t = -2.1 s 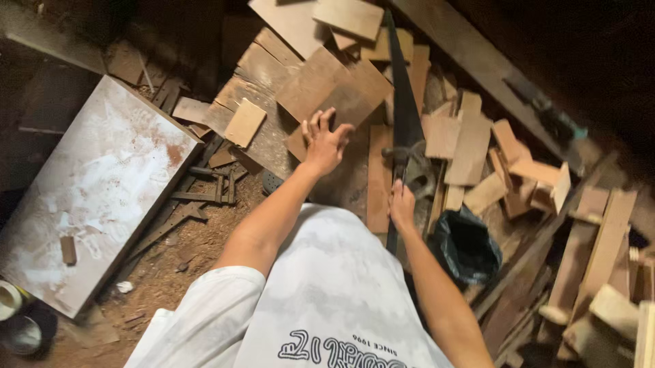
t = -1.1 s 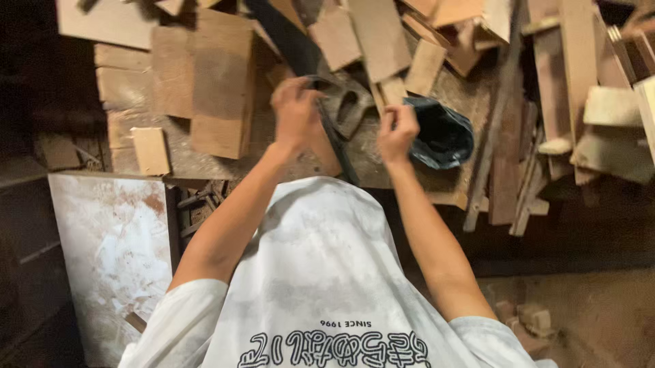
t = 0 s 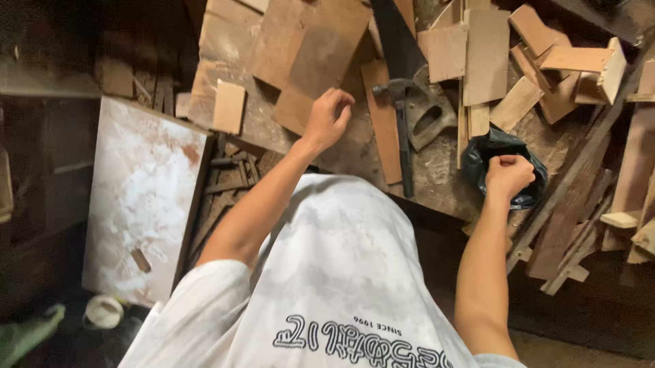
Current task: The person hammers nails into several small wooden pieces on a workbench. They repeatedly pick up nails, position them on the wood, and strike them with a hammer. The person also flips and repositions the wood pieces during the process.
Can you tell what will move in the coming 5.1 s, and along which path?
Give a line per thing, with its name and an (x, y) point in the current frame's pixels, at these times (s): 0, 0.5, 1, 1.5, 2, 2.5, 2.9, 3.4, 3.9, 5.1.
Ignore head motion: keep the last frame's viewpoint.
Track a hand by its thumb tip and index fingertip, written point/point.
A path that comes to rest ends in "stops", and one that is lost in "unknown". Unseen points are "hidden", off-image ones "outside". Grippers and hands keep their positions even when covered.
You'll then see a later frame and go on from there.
claw hammer with black handle: (402, 125) (402, 125) (402, 125) (402, 125) (402, 125) (413, 134) (381, 137) (378, 129) (376, 124) (338, 99)
long U-shaped wooden assembly: (322, 66) (322, 66) (322, 66) (350, 68) (348, 68) (337, 77) stops
small metal nail: hidden hidden (337, 91) (325, 87) (320, 76) (308, 62) (314, 70) (323, 75) stops
left hand: (346, 107)/(349, 102) (355, 101)/(358, 97) (334, 91)/(337, 89) (323, 92)/(325, 90) (319, 79)/(320, 76) (304, 65)/(305, 60) (312, 73)/(315, 67) (322, 77)/(324, 72) stops
right hand: (497, 156)/(501, 159) (421, 101)/(424, 104) (345, 94)/(344, 95) (332, 105)/(379, 82) (322, 108)/(377, 82) (407, 134)/(424, 122) (382, 131)/(395, 121) (378, 129)/(388, 119) (374, 125)/(386, 114) (341, 103)/(350, 96)

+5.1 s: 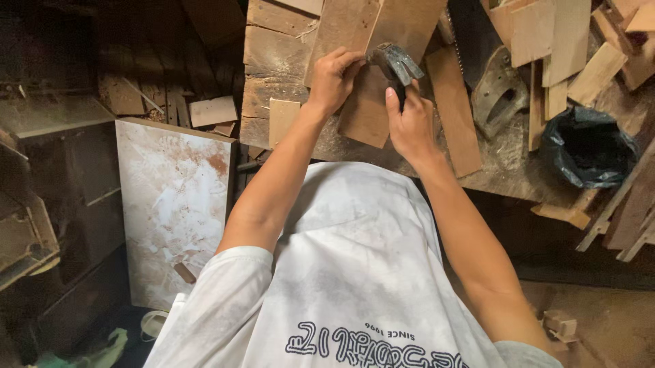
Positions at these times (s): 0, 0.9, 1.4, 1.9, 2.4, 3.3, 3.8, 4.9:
claw hammer with black handle: (407, 97) (402, 91) (388, 89) (391, 83) (401, 87) (387, 92) (392, 83) (398, 80)
left hand: (362, 62)/(364, 54) (370, 69)/(362, 54) (372, 69)/(364, 58) (373, 68)/(365, 58) (374, 68)/(365, 60) (372, 76)/(364, 57) (373, 80)/(364, 55) (376, 84)/(352, 75)
right hand: (389, 91)/(398, 80) (392, 83)/(400, 72) (385, 76)/(392, 72) (390, 76)/(397, 73) (394, 82)/(400, 73) (387, 83)/(394, 83) (391, 76)/(399, 71) (397, 80)/(402, 84)

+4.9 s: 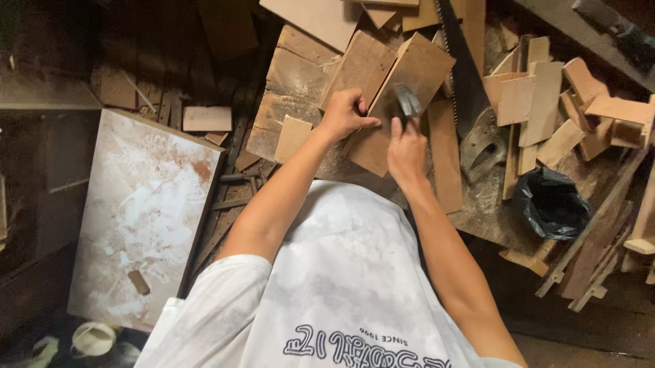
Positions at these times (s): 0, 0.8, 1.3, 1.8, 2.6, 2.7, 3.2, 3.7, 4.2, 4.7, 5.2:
claw hammer with black handle: (408, 123) (415, 130) (412, 136) (405, 127) (402, 133) (411, 134) (430, 173) (441, 182) (426, 189) stops
long U-shaped wooden assembly: (399, 103) (399, 103) (399, 103) (399, 103) (399, 103) (399, 103) (399, 103) (369, 100) (352, 116) (361, 134) (357, 122)
left hand: (379, 122)/(360, 110) (379, 123)/(359, 110) (378, 123)/(359, 111) (376, 124)/(357, 111) (375, 126)/(357, 114) (373, 128)/(357, 114) (364, 119)/(364, 108) (377, 138)/(350, 81) (314, 108)/(346, 104) (331, 129)/(338, 126) (327, 138)/(325, 115)
right hand: (399, 122)/(401, 126) (402, 124)/(407, 120) (398, 128)/(411, 121) (397, 122)/(406, 120) (391, 128)/(396, 126) (401, 128)/(402, 131) (439, 150)/(427, 160) (439, 154)/(431, 168) (418, 178)/(424, 179) (369, 141)/(371, 143) (364, 139)/(372, 122)

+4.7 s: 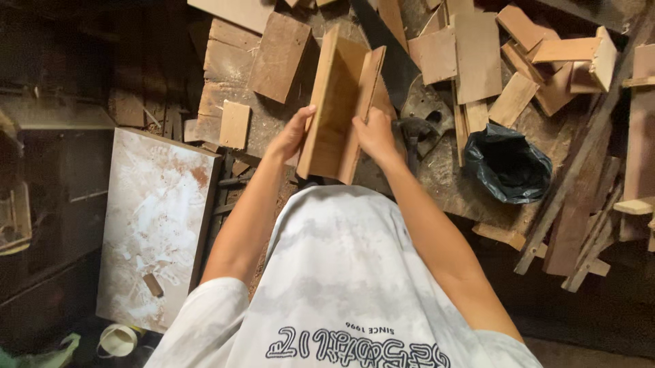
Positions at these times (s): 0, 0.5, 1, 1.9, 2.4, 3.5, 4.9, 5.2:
long U-shaped wooden assembly: (341, 105) (338, 96) (333, 91) (331, 81) stops
small U-shaped wooden assembly: (435, 56) (435, 56) (435, 56) (435, 56) (435, 56) (435, 56) (457, 40) (441, 31)
left hand: (312, 106)/(324, 107) (315, 121)/(309, 97) (321, 110)/(302, 80) (318, 115)/(304, 88) (329, 119)/(309, 89) (370, 115)/(366, 90) (355, 127)/(342, 106) (351, 126)/(339, 103)
right hand: (354, 115)/(358, 119) (353, 117)/(359, 100) (355, 117)/(358, 109) (344, 156)/(300, 126) (408, 97)/(441, 70) (439, 126)/(445, 118) (416, 86)/(451, 51) (425, 85)/(453, 58)

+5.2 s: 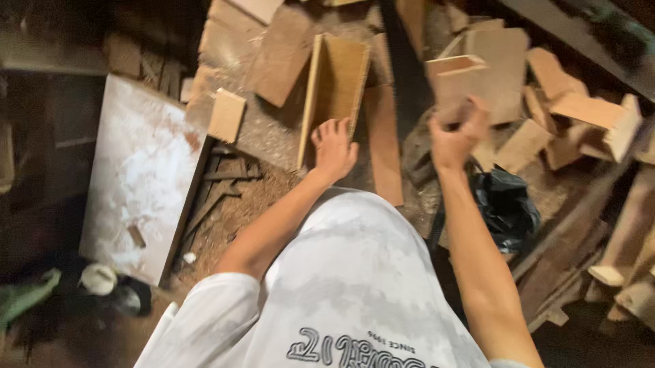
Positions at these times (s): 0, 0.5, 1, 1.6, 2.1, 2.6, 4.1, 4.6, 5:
claw hammer with black handle: (446, 194) (446, 194) (446, 194) (445, 198) (443, 183) (443, 183) (436, 179) (434, 202) (432, 201)
small U-shaped wooden assembly: (457, 87) (515, 83) (483, 96) (545, 143) stops
black plastic bag: (504, 209) (504, 209) (504, 209) (504, 209) (495, 196) (539, 186) (546, 208) stops
small rectangular wooden block: hidden hidden hidden hidden hidden hidden (372, 137) (401, 149) (402, 140)
left hand: (356, 145)/(347, 120) (362, 136)/(348, 109) (364, 131)/(358, 104) (346, 138)/(352, 107) (359, 142)/(356, 112) (357, 141)/(354, 112) (375, 127)/(368, 92) (404, 146)/(398, 129) (412, 136)/(407, 111)
right hand: (438, 117)/(471, 97) (519, 102)/(539, 105) (451, 135)/(455, 125) (405, 175)/(431, 161) (483, 199)/(487, 196) (504, 139)/(517, 135) (423, 185)/(438, 183) (419, 201)/(420, 207) (416, 200)/(416, 202)

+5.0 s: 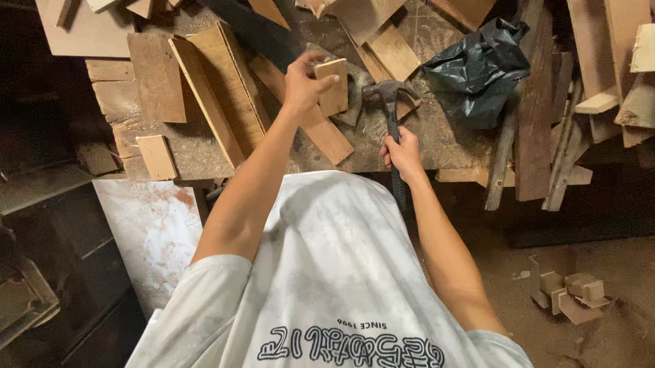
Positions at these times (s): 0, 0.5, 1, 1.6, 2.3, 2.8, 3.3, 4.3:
claw hammer with black handle: (393, 131) (395, 131) (398, 132) (397, 130) (402, 127) (401, 124) (405, 121) (372, 105)
small rectangular wooden block: (333, 87) (334, 94) (327, 101) (331, 87) (334, 76) (341, 55) (338, 65) (337, 73)
left hand: (338, 78)/(321, 57) (336, 78)/(330, 78) (338, 87)/(319, 83) (345, 82)/(340, 67) (342, 70)/(336, 59) (348, 73)/(353, 53) (333, 81)/(341, 66) (330, 92)/(332, 81)
right hand: (385, 138)/(386, 140) (386, 134)/(386, 136) (387, 135)/(390, 137) (385, 137)/(388, 140) (391, 134)/(394, 134) (390, 131)/(394, 130) (394, 124)/(397, 122) (366, 106)/(379, 79)

